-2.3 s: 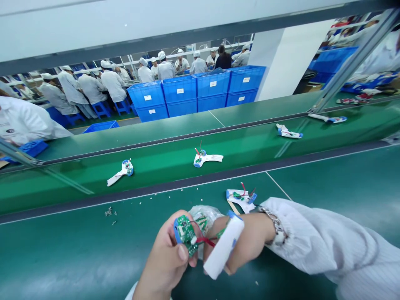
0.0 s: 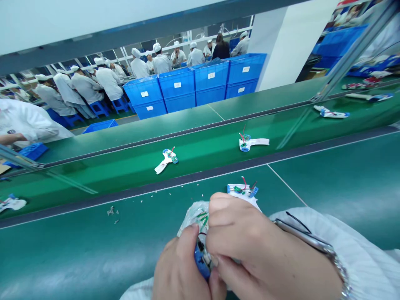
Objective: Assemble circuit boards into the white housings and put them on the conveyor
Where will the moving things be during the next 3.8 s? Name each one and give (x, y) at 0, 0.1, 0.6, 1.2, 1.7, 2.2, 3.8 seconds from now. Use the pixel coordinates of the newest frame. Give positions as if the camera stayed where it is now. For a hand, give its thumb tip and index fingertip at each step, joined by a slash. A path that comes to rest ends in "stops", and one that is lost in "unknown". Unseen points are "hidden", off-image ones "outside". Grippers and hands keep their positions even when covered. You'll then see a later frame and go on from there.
white housing with circuit board: (205, 257) (204, 248) (202, 239) (207, 239) (213, 231) (238, 232) (255, 147)
white housing with circuit board: (251, 143) (251, 143) (251, 143) (251, 143) (251, 143) (251, 143) (348, 168)
left hand: (208, 253)/(193, 225) (206, 248)/(193, 222) (202, 234)/(190, 217) (196, 236)/(191, 216) (213, 228)/(201, 210) unknown
right hand: (216, 246)/(239, 271) (217, 242)/(238, 264) (214, 228)/(230, 258) (220, 232)/(223, 262) (228, 222)/(235, 247) (253, 217)/(248, 222) (359, 172)/(353, 170)

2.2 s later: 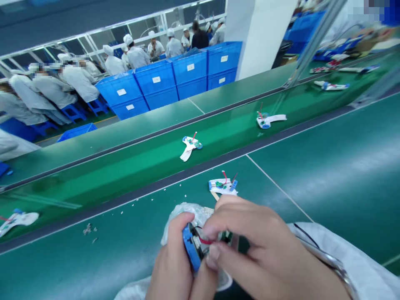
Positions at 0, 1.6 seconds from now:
white housing with circuit board: (203, 247) (233, 141)
white housing with circuit board: (269, 120) (321, 146)
right hand: (219, 225)/(213, 233) (324, 153)/(319, 152)

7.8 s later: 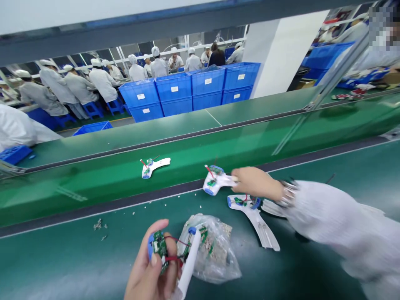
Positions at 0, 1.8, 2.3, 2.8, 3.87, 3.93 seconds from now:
white housing with circuit board: (175, 257) hidden outside (216, 299) (206, 277) (205, 274)
white housing with circuit board: (217, 180) (237, 196) stops
tape-wrapped blade tool: hidden hidden outside (281, 293) (276, 287) (277, 292)

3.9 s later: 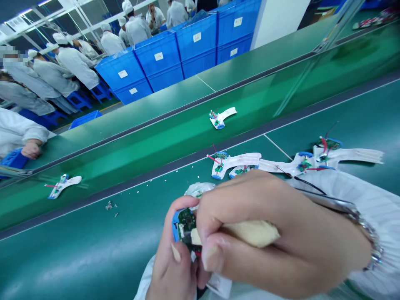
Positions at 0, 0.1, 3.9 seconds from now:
white housing with circuit board: (189, 233) (189, 231) (256, 160)
white housing with circuit board: (221, 118) (221, 118) (321, 111)
tape-wrapped blade tool: (236, 234) (237, 239) (279, 203)
left hand: (191, 236)/(190, 203) (189, 236)/(189, 202) (228, 139)/(244, 143)
right hand: (202, 241)/(233, 268) (205, 244)/(229, 268) (320, 109)/(325, 116)

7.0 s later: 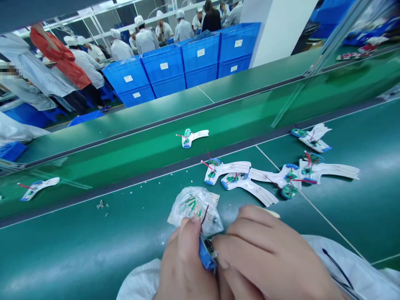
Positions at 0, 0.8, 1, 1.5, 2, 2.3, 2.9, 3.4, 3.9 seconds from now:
white housing with circuit board: (209, 253) (207, 249) (202, 224) (241, 96) stops
white housing with circuit board: (193, 137) (193, 137) (193, 137) (193, 137) (217, 129) (242, 210) (173, 221) (165, 238) (158, 235)
right hand: (227, 244)/(232, 284) (220, 241)/(207, 252) (223, 226)/(210, 239) (205, 112)/(207, 113) (219, 141)/(218, 140) (213, 199)/(217, 201) (220, 182)/(217, 188) (191, 212)/(205, 231) (176, 227)/(171, 236)

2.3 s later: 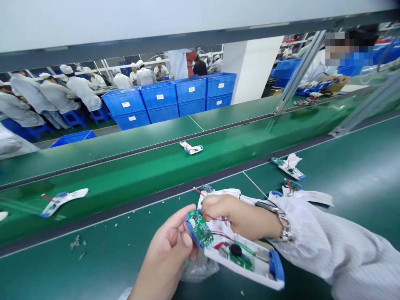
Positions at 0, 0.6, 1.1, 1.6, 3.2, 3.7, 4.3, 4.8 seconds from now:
white housing with circuit board: (234, 250) (182, 248) (175, 272) (162, 275) (174, 289) (202, 154) (213, 145) (213, 145)
white housing with circuit board: (62, 200) (62, 200) (62, 200) (62, 200) (62, 200) (62, 200) (146, 178) (169, 224)
left hand: (193, 226)/(198, 207) (182, 254)/(167, 233) (183, 280)/(166, 259) (155, 269)/(146, 243) unknown
right hand: (207, 232)/(212, 234) (214, 213)/(211, 219) (186, 250)/(200, 273) (170, 270)/(164, 282) (190, 273)/(207, 299) (205, 148)/(208, 156) (164, 185)/(165, 183) (194, 257)/(186, 258)

